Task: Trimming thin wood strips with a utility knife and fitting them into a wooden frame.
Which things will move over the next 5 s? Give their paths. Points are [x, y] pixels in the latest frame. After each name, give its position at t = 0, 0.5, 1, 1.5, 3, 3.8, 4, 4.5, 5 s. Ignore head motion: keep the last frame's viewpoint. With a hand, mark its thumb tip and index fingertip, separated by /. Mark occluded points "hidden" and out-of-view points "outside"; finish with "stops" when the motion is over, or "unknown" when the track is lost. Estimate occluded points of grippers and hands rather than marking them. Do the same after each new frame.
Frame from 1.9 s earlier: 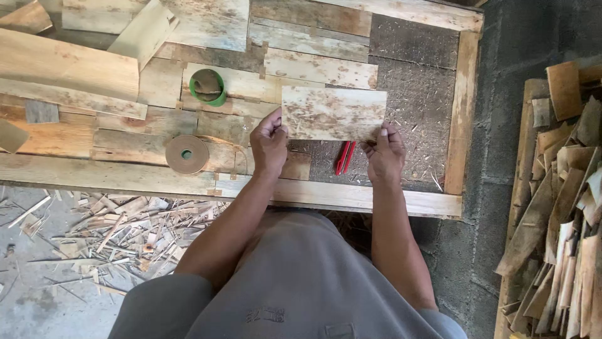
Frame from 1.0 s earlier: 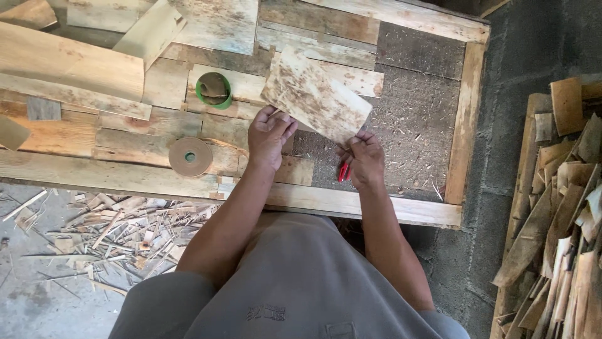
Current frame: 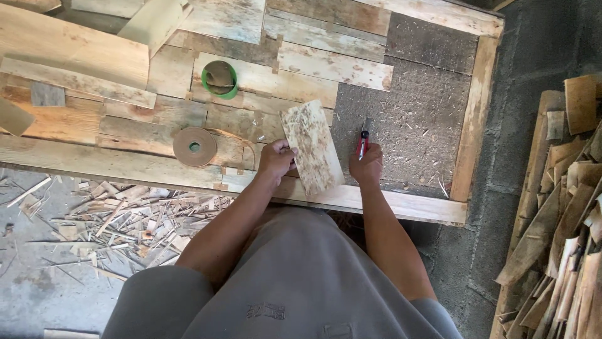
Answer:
mottled wood veneer piece: [312, 148] [307, 113] [322, 110] [341, 113] [373, 112] [374, 112] [370, 114] [387, 115] [378, 140]
red utility knife: [363, 146] [378, 147] [375, 140] [394, 141] [423, 120] [420, 118] [420, 118] [439, 125] [446, 140]
left hand: [296, 149]/[296, 149] [297, 132]/[295, 127] [311, 128]/[308, 122] [296, 118]/[293, 112] [323, 129]/[334, 114] [321, 130]/[336, 116] [322, 126]/[332, 115] stops
right hand: [353, 155]/[370, 145] [362, 149]/[366, 152] [357, 145]/[364, 144] [375, 144]/[383, 139] [403, 129]/[408, 124] [402, 128]/[407, 123] [402, 128]/[407, 124] [418, 130]/[422, 122] [424, 145]/[429, 140]

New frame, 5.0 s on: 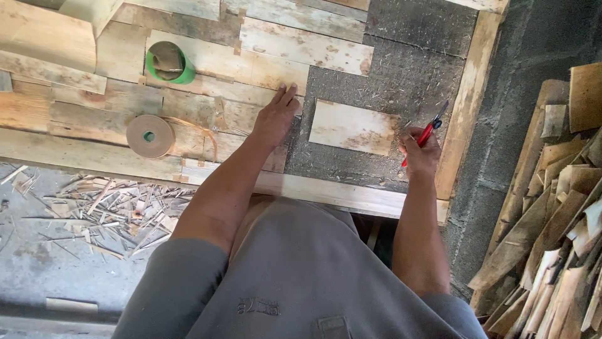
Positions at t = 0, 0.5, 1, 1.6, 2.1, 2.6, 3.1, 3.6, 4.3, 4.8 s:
mottled wood veneer piece: [354, 128] [351, 127] [351, 122] [365, 90] [347, 71] [371, 81] [361, 81] [357, 83] [352, 84] [351, 85]
red utility knife: [426, 134] [406, 141] [412, 146] [417, 129] [401, 118] [433, 96] [418, 82] [414, 79] [405, 78] [403, 78]
left hand: [282, 116]/[295, 103] [278, 118]/[294, 103] [282, 120]/[291, 104] [327, 102]/[325, 99] [360, 134]/[372, 122] [294, 127]/[296, 103] [293, 112]/[300, 92] [290, 110]/[296, 103] [292, 111]/[300, 92] [292, 114]/[304, 93]
right hand: [405, 136]/[411, 130] [389, 149]/[394, 151] [395, 144]/[396, 139] [399, 123]/[405, 118] [379, 115]/[386, 116] [412, 97]/[421, 92] [399, 86]/[411, 79] [396, 84]/[404, 77] [388, 85]/[397, 80] [386, 84]/[399, 79]

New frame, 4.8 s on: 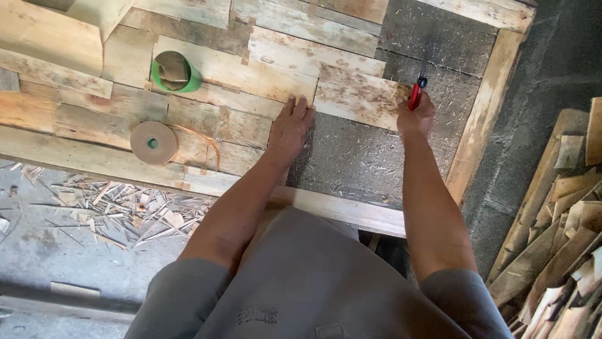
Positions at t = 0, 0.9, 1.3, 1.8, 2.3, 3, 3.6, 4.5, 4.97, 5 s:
mottled wood veneer piece: [361, 97] [358, 97] [361, 97] [359, 98] [357, 97] [357, 96] [356, 97] [358, 110] [376, 130] [377, 128]
red utility knife: [417, 94] [417, 95] [425, 96] [425, 97] [369, 89] [343, 86] [339, 88] [383, 94] [403, 117] [404, 115]
left hand: [297, 126]/[311, 105] [305, 125]/[313, 108] [307, 128]/[314, 108] [309, 125]/[320, 104] [312, 132]/[322, 106] [313, 134]/[320, 105] [310, 131]/[319, 106] [350, 120]/[346, 110] [363, 130]/[359, 115] [362, 132]/[359, 115]
right hand: [398, 99]/[412, 94] [399, 102]/[409, 98] [404, 102]/[413, 99] [405, 102]/[414, 101] [365, 95]/[369, 96] [356, 89]/[354, 90] [356, 97]/[351, 88] [392, 107]/[399, 105] [406, 133]/[416, 108] [403, 132]/[416, 107]

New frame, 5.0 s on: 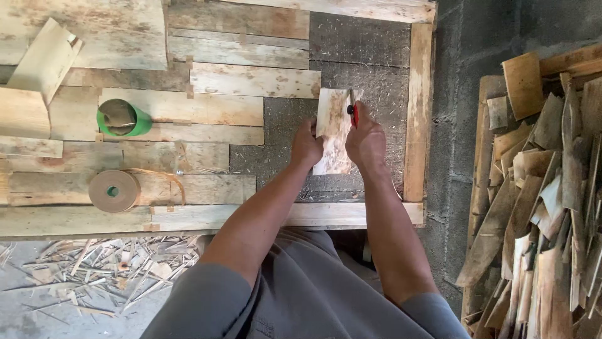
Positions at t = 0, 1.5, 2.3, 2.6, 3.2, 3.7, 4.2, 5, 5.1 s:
red utility knife: [354, 113] [348, 111] [347, 118] [345, 122] [347, 130] [345, 137] [346, 142] [344, 158] [344, 158]
left hand: [323, 137]/[316, 123] [320, 161]/[329, 153] [316, 159]/[330, 150] [315, 159]/[330, 151] [318, 160]/[329, 149] [314, 160]/[332, 149] [321, 158]/[330, 148] [312, 161]/[329, 153] [313, 161]/[330, 153]
right hand: [357, 128]/[362, 104] [352, 135]/[354, 108] [350, 141]/[352, 115] [351, 144]/[352, 117] [349, 150]/[352, 126] [350, 160]/[350, 135] [348, 163]/[350, 140] [346, 177]/[347, 155] [346, 177]/[348, 157]

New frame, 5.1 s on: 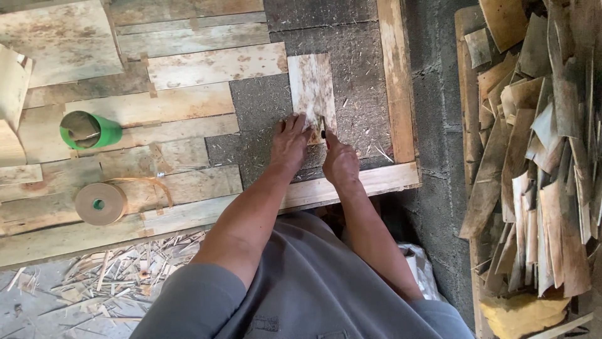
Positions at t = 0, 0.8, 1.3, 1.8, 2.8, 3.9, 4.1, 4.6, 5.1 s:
mottled wood veneer piece: [311, 98] [307, 99] [306, 99] [307, 99] [311, 99] [326, 107] [322, 98] [267, 121] [296, 100]
red utility knife: [324, 134] [327, 142] [326, 147] [326, 152] [359, 139] [382, 137] stops
left hand: [296, 143]/[311, 132] [296, 139]/[312, 130] [299, 141]/[311, 129] [301, 140]/[313, 128] [297, 147]/[314, 132] [229, 175]/[223, 159] [231, 162]/[222, 147] [229, 124]/[228, 117] [230, 124]/[229, 112]
right hand: [331, 152]/[330, 133] [335, 161]/[334, 140] [336, 166]/[332, 145] [334, 171]/[332, 152] [360, 147]/[363, 141] [315, 142]/[349, 123] [315, 140]/[331, 139] [298, 137]/[316, 103] [326, 100]/[332, 87]

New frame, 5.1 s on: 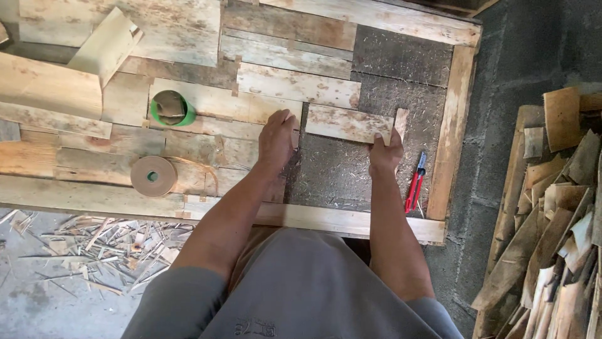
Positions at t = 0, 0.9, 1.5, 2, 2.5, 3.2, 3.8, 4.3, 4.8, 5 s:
red utility knife: [416, 183] [416, 183] [416, 183] [416, 183] [416, 183] [416, 183] [416, 183] [416, 171] [419, 170] [375, 148]
left hand: [289, 129]/[293, 118] [290, 128]/[301, 114] [285, 130]/[300, 116] [289, 131]/[298, 118] [290, 132]/[301, 117] [304, 137]/[318, 120] [325, 148]/[336, 129] stops
right hand: [378, 134]/[386, 125] [370, 127]/[378, 117] [368, 128]/[381, 122] [365, 128]/[382, 125] [365, 133]/[381, 121] [364, 134]/[382, 121] [361, 134]/[381, 119] [409, 166]/[432, 161] [413, 174]/[428, 172] [375, 156]/[383, 146]

